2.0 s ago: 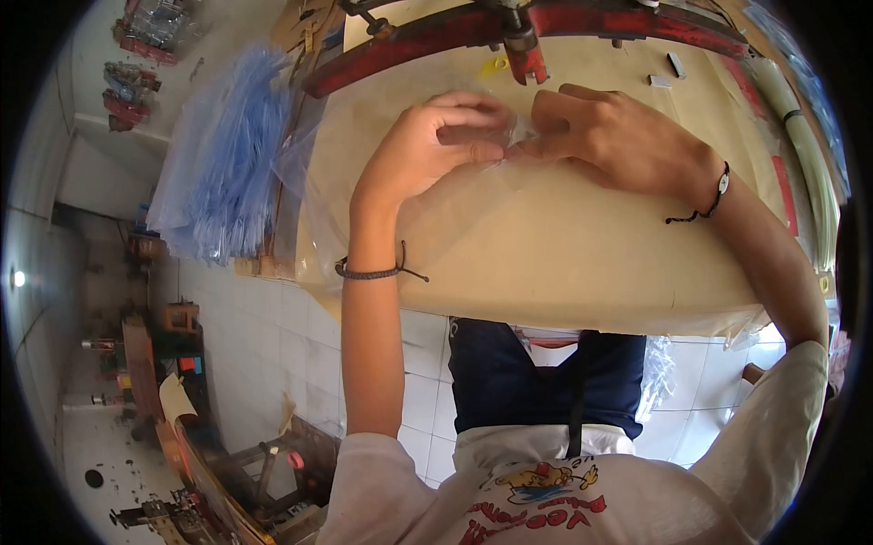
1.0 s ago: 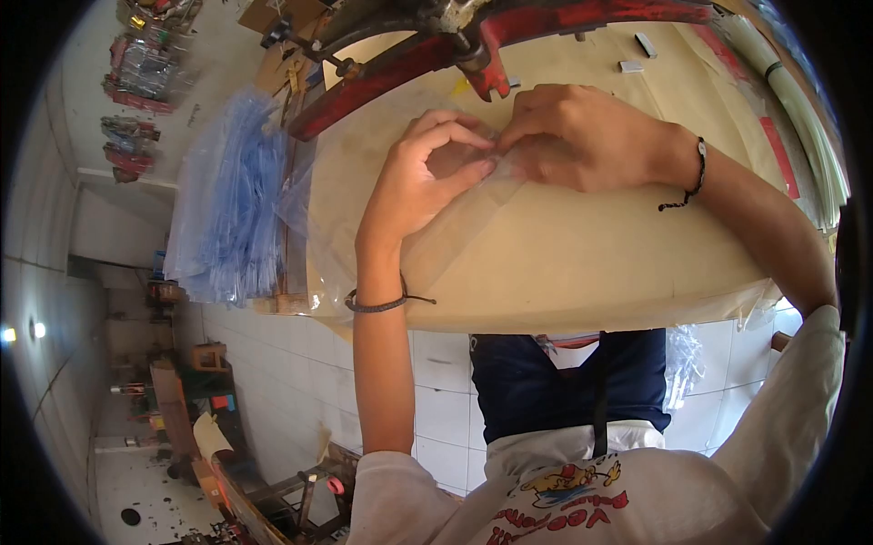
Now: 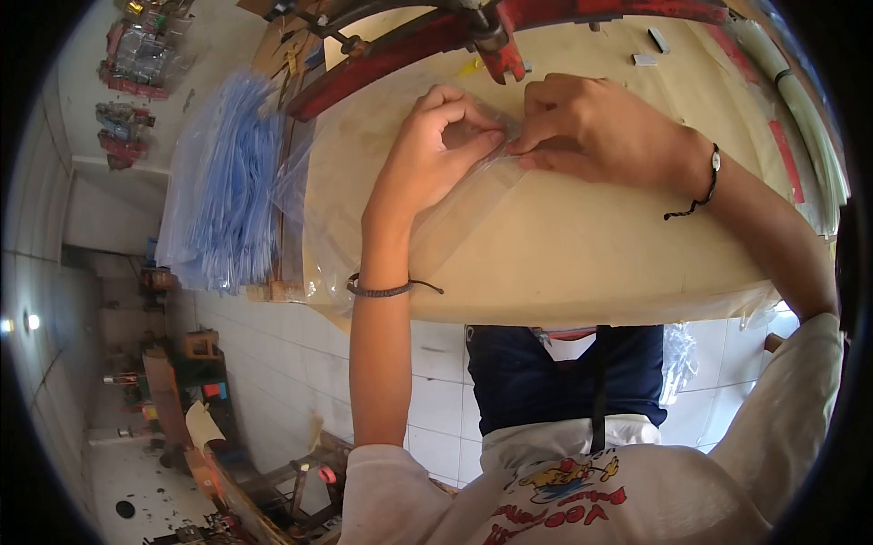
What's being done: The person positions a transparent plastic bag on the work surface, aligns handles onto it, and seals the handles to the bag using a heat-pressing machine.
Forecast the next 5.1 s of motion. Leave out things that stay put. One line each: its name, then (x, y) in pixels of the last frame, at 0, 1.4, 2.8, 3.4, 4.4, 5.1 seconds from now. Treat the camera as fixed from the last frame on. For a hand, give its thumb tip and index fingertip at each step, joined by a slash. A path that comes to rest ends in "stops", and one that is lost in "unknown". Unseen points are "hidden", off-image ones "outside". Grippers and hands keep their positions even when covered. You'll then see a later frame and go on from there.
transparent plastic bag: (375, 163) (375, 166) (384, 157) (364, 167) (353, 204) (337, 221)
left hand: (497, 138)/(489, 129) (494, 146)/(486, 129) (496, 156)/(485, 127) (499, 158)/(484, 126) (405, 332)/(357, 293) (397, 350)/(333, 328)
right hand: (540, 160)/(529, 150) (541, 166)/(525, 149) (524, 118)/(535, 148) (523, 162)/(522, 140) (531, 211)/(493, 151) (530, 208)/(481, 156)

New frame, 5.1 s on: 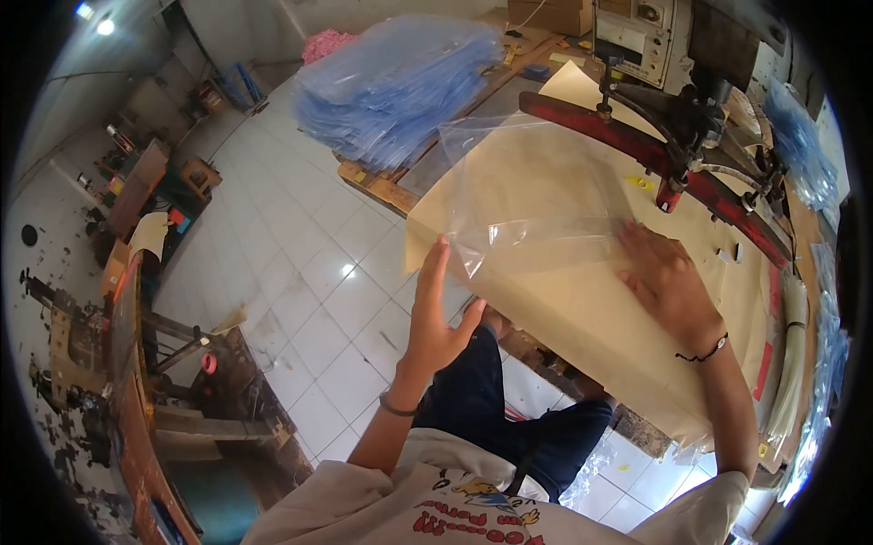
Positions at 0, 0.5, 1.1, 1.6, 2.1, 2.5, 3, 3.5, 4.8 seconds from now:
transparent plastic bag: (529, 188) (533, 188) (523, 194) (506, 199) (531, 196) (535, 202) (530, 202) (539, 201) (533, 206)
left hand: (477, 297)/(453, 245) (464, 245)/(462, 242) (478, 282)/(471, 268) (485, 287)/(481, 280) (469, 203)/(468, 221) (470, 212)/(456, 202) (482, 257)/(484, 217) (476, 287)/(480, 261) (490, 290)/(502, 286)
right hand: (628, 276)/(627, 231) (630, 277)/(629, 235) (624, 272)/(620, 247) (497, 300)/(487, 258) (512, 306)/(513, 277) (513, 302)/(516, 285) (503, 288)/(509, 271) (511, 289)/(517, 268) (515, 296)/(505, 289)

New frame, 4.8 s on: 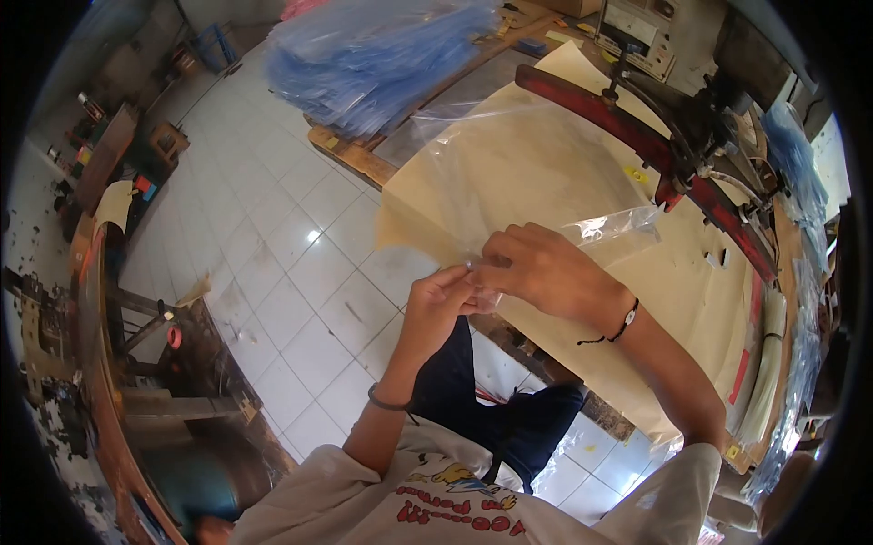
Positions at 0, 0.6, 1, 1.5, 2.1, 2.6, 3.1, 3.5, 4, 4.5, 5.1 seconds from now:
transparent plastic bag: (525, 188) (528, 186) (531, 185) (529, 183) (530, 183) (529, 183) (530, 181) (528, 180) (530, 178) (546, 171) (547, 176)
left hand: (471, 276)/(483, 270) (492, 288)/(492, 266) (490, 288)/(491, 269) (494, 293)/(490, 270) (495, 297)/(489, 269) (495, 298)/(488, 268) (500, 281)/(488, 267) (499, 279)/(486, 275) (501, 275)/(459, 239) (500, 280)/(459, 240) (500, 281)/(467, 238)
right hand: (501, 285)/(491, 278) (486, 279)/(487, 263) (496, 273)/(484, 251) (495, 274)/(487, 254) (496, 273)/(491, 254) (497, 267)/(493, 247) (497, 270)/(493, 246) (495, 270)/(487, 229) (493, 271)/(488, 225) (498, 269)/(489, 215) (494, 271)/(487, 217)

